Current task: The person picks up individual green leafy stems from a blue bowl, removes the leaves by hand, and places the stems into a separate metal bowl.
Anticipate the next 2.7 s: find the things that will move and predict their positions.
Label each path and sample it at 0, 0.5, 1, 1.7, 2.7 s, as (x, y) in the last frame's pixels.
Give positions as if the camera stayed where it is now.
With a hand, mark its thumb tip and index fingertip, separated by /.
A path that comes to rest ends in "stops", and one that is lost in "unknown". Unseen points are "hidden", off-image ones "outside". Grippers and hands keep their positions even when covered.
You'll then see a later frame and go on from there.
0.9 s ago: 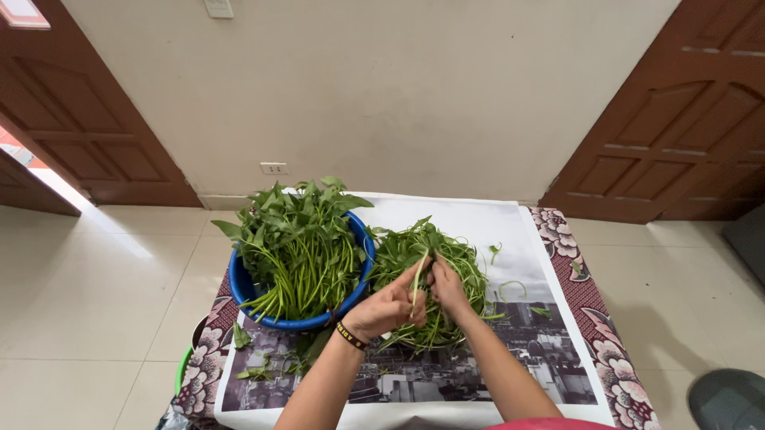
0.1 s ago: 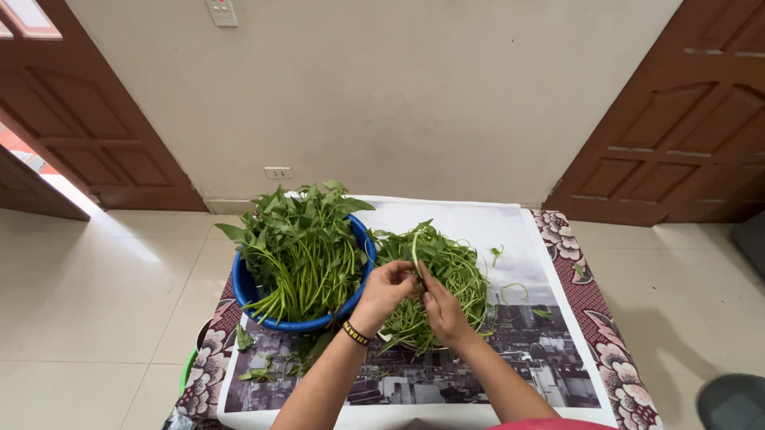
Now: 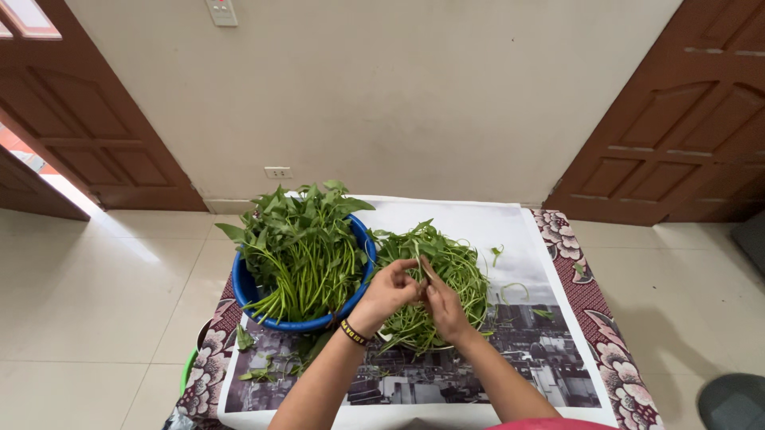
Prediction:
dark-bladed kitchen knife: (427, 270) (412, 283) (437, 255) (447, 259) (462, 220)
green leafy stem: (418, 259) (412, 275) hidden hidden (441, 285)
left hand: (416, 285)/(418, 264) (412, 286)/(415, 276) (420, 281)/(416, 241) (444, 307)/(451, 301) (424, 323)/(431, 325)
right hand: (430, 286)/(422, 257) (424, 301)/(416, 269) (439, 265)/(432, 248) (444, 288)/(447, 250) (450, 235)/(459, 209)

